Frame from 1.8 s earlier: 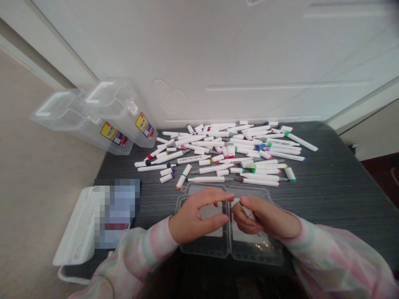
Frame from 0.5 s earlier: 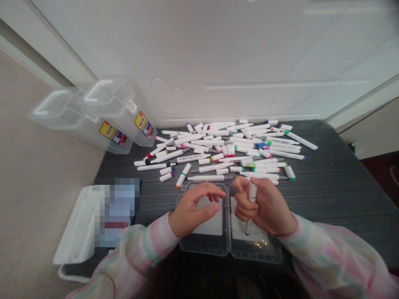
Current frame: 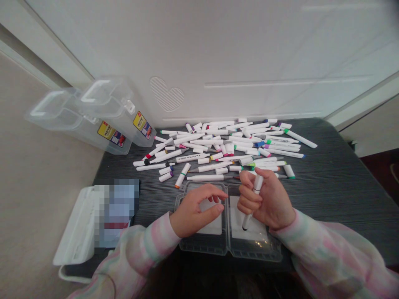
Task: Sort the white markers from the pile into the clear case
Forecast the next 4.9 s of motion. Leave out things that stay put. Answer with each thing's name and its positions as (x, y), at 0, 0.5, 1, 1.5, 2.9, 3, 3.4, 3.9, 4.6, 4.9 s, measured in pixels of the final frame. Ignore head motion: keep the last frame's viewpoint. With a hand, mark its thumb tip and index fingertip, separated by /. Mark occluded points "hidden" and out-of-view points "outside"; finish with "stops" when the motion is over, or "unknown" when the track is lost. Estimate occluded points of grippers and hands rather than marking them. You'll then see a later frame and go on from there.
white marker with dark tip: (251, 209) (249, 212) (242, 209) (227, 191) (231, 205) (231, 205) (232, 205) (234, 202) (227, 189) (230, 187)
white marker cap with dark end: (258, 183) (257, 187) (248, 175) (249, 173) (253, 201) (253, 200) (254, 201) (260, 194) (254, 175) (255, 174)
left hand: (223, 208)/(229, 200) (223, 207)/(229, 199) (233, 216)/(233, 206) (227, 201)/(226, 201) (232, 214)/(222, 209) (232, 215)/(222, 210) (233, 216)/(223, 211) (234, 212)/(226, 205) (218, 199)/(220, 189) (221, 198)/(223, 187)
right hand: (253, 169)/(256, 190) (251, 174)/(251, 187) (248, 168)/(246, 177) (247, 176)/(237, 170) (249, 174)/(230, 184) (250, 175)/(231, 185) (251, 174)/(232, 186) (291, 155)/(261, 166) (261, 176)/(253, 169) (262, 175)/(254, 168)

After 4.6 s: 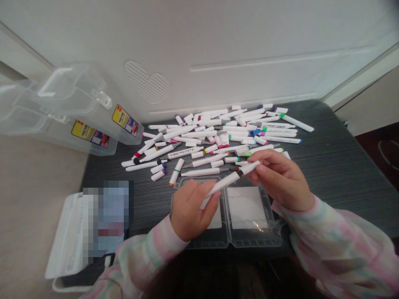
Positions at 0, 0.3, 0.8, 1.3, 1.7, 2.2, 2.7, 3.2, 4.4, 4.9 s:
white marker with dark tip: (223, 184) (226, 182) (227, 184) (226, 185) (224, 184) (224, 183) (224, 185) (202, 177) (212, 186) (215, 188)
white marker cap with dark end: (251, 167) (252, 167) (250, 169) (250, 171) (249, 168) (248, 180) (275, 150) (253, 153) (248, 161) (243, 170)
left hand: (215, 195)/(216, 185) (218, 194)/(219, 182) (222, 197)/(221, 185) (221, 196)/(220, 183) (221, 194)/(222, 185) (220, 191)/(224, 177) (222, 193)/(227, 182) (200, 172)/(205, 171) (216, 189)/(217, 185) (214, 192)/(217, 188)
right hand: (258, 167)/(250, 161) (259, 166)/(251, 160) (253, 171)/(244, 163) (254, 171)/(246, 168) (253, 174)/(243, 163) (250, 188)/(240, 178) (280, 150)/(272, 151) (258, 154)/(251, 149) (259, 159)/(252, 154) (253, 169)/(248, 161)

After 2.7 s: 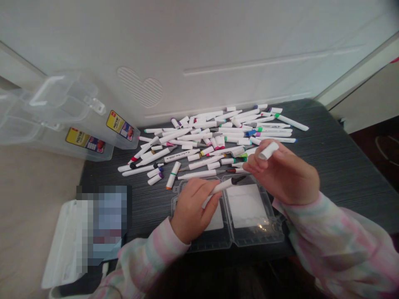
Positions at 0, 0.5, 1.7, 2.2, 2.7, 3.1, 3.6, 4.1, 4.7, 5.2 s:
white marker with dark tip: (219, 188) (197, 180) (208, 189) (211, 191) (215, 195) (218, 192) (215, 195) (211, 195) (209, 189) (243, 175)
white marker cap with dark end: (269, 151) (248, 155) (243, 163) (238, 172) (237, 178) (237, 176) (237, 179) (251, 157) (227, 160) (227, 160)
left hand: (218, 196)/(222, 185) (195, 175)/(200, 174) (212, 192)/(212, 187) (210, 195)/(213, 191) (214, 201)/(217, 194) (215, 202)/(217, 191) (215, 202)/(216, 194) (212, 199)/(213, 193) (206, 197)/(212, 186) (219, 202)/(221, 191)
right hand: (272, 152)/(265, 153) (252, 156)/(245, 151) (252, 161)/(246, 156) (247, 172)/(242, 164) (242, 177)/(239, 173) (241, 174)/(240, 172) (243, 177)/(241, 175) (259, 152)/(255, 153) (232, 182)/(220, 174) (243, 161)/(235, 172)

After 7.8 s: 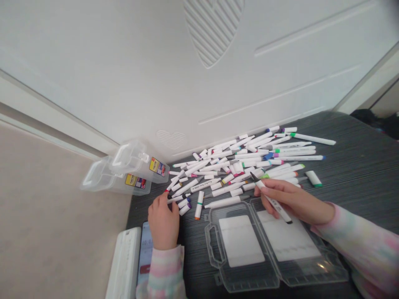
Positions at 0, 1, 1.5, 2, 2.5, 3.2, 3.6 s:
left hand: (173, 202)/(170, 193) (184, 180)/(186, 176) (199, 172)/(199, 166) (191, 177)/(194, 177) (178, 146)/(181, 144) (207, 159)/(214, 158) (186, 166)/(194, 163)

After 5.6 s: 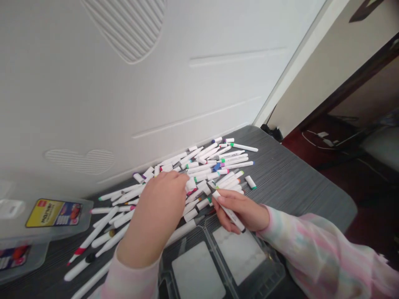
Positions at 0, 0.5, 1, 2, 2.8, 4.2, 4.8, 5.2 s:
white marker with dark tip: (229, 212) (234, 205) (233, 205) (232, 204) (232, 208) (221, 231) stops
white marker cap with dark end: hidden hidden hidden (178, 156) hidden (185, 219) (189, 219) (201, 224)
left hand: (184, 186)/(189, 187) (200, 184)/(199, 188) (197, 185)/(197, 188) (180, 164)/(183, 161) unknown
right hand: (217, 198)/(219, 210) (221, 190)/(221, 203) (221, 189)/(220, 202) (223, 190)/(219, 202) (222, 194)/(220, 206) (210, 236)/(223, 249) (210, 234)/(215, 245) (210, 234)/(223, 245)

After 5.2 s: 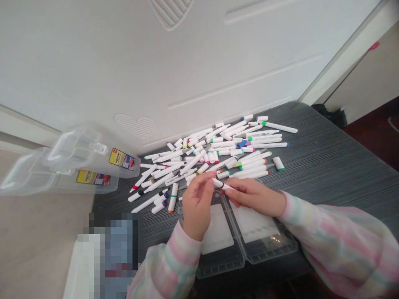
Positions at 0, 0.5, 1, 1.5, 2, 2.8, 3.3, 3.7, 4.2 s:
white marker with dark tip: (236, 192) (237, 192) (243, 188) (236, 189) (227, 185) (226, 184) (223, 184) (221, 184) (207, 179)
white marker cap with dark end: (218, 183) (220, 184) (238, 167) (246, 165) (248, 163) (250, 160) (242, 163) (239, 165) (214, 164)
left hand: (210, 181)/(214, 175) (212, 187)/(218, 177) (223, 189)/(220, 173) (240, 202)/(241, 193) (229, 192)/(232, 185) (225, 190)/(228, 189) (222, 188)/(225, 188) (221, 189)/(223, 188) (209, 179)/(214, 178)
right hand: (224, 192)/(235, 204) (226, 195)/(220, 194) (239, 177)/(229, 178) (241, 179)/(232, 177) (254, 159)/(244, 150) (253, 156)/(247, 152) (244, 165)/(234, 154) (239, 170)/(230, 158) (237, 177)/(232, 153)

